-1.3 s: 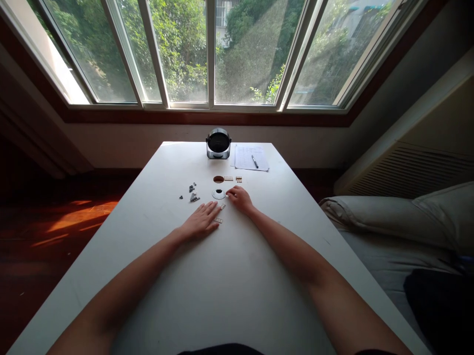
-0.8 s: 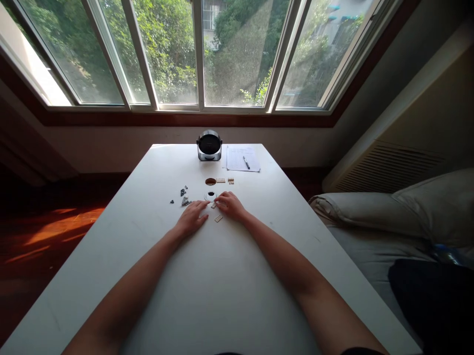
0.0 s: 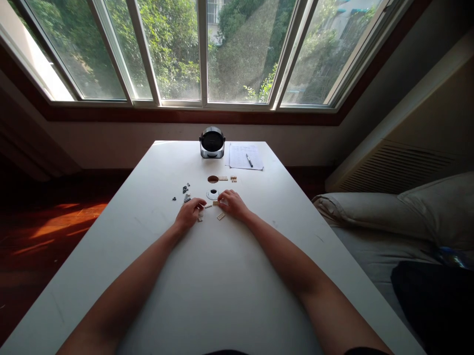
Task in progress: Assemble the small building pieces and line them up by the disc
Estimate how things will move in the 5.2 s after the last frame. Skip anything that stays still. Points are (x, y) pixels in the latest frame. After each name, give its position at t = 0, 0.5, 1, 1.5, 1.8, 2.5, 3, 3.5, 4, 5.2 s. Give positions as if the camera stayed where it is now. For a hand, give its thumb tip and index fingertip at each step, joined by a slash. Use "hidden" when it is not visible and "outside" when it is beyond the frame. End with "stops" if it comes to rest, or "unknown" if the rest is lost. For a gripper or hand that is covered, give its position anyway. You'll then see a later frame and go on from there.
left hand: (197, 209)/(206, 205) (203, 209)/(206, 208) (205, 205)/(206, 206) (206, 206)/(206, 206) (205, 206)/(207, 205) (203, 208)/(207, 205) (207, 207)/(207, 206) stops

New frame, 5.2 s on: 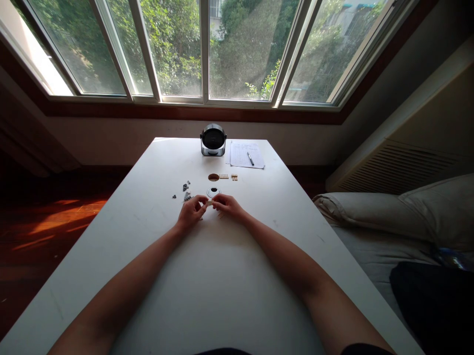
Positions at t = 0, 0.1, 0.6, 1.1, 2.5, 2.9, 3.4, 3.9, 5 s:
tan studded building strip: (210, 203) (210, 203) (210, 204) (210, 205) (241, 176) stops
flat tan building plate: hidden hidden hidden hidden (219, 214) (220, 213) (219, 218) (219, 219) (209, 202)
left hand: (207, 206)/(208, 202) (207, 206)/(207, 203) (207, 208)/(207, 205) (206, 207)/(207, 207) (207, 209)/(212, 209) (218, 220)/(224, 216) (216, 218)/(221, 216) (216, 218)/(219, 217) (207, 206)/(208, 204)
right hand: (213, 204)/(213, 205) (214, 202)/(214, 207) (212, 207)/(213, 204) (212, 205)/(212, 206) (244, 179)/(242, 179) (244, 179)/(242, 178) (243, 180)/(242, 177) (245, 178)/(243, 176) (211, 205)/(212, 204)

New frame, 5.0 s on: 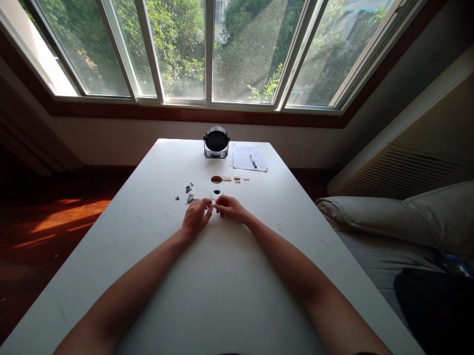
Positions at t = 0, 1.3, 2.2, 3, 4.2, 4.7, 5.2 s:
flat tan building plate: (213, 205) (213, 205) (213, 205) (213, 205) (213, 205) (217, 202) (246, 184)
right hand: (215, 208)/(216, 207) (217, 205)/(215, 205) (216, 205)/(215, 206) (216, 206)/(217, 206) (215, 206)/(216, 203) (221, 201)/(222, 201) (249, 186)/(248, 186)

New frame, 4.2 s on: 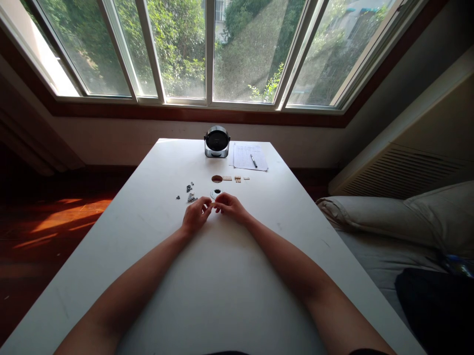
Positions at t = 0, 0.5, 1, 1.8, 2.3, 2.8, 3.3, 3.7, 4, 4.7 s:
flat tan building plate: (213, 204) (218, 201) (246, 183) stops
right hand: (216, 205)/(217, 202) (222, 200)/(223, 200) (249, 185)/(249, 185) (249, 183)/(248, 181) (248, 184)/(248, 180) (248, 183)/(248, 178) (249, 179)/(246, 178) stops

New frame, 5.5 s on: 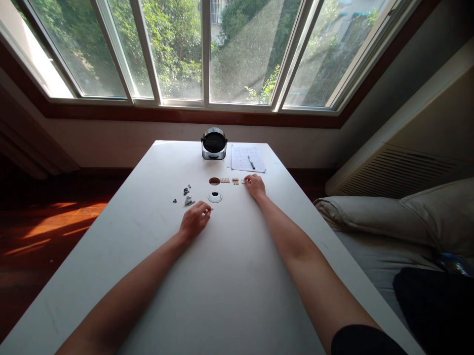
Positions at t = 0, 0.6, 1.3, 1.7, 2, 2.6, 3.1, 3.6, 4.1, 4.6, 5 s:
left hand: (209, 212)/(211, 213) (202, 207)/(204, 208) (200, 216)/(202, 215) (198, 212)/(200, 212) (201, 210)/(201, 209) (204, 211)/(205, 207) stops
right hand: (247, 181)/(245, 181) (248, 181)/(246, 180) (229, 188)/(227, 189) (210, 206)/(207, 206) stops

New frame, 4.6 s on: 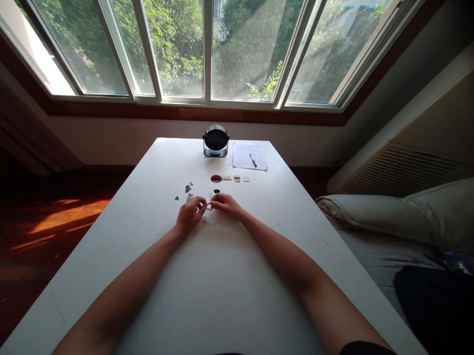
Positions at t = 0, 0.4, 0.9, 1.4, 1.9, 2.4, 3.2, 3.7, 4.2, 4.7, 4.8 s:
small tan building piece: (208, 204) (211, 203) (245, 180) (253, 182) stops
right hand: (212, 203)/(212, 206) (212, 205)/(212, 204) (245, 179)/(246, 179) (255, 184)/(254, 184) (253, 183)/(252, 182) (251, 183)/(250, 181) (251, 183)/(250, 181) (252, 183)/(251, 180) (242, 183)/(240, 184) (218, 201)/(217, 202) (218, 202)/(216, 203)

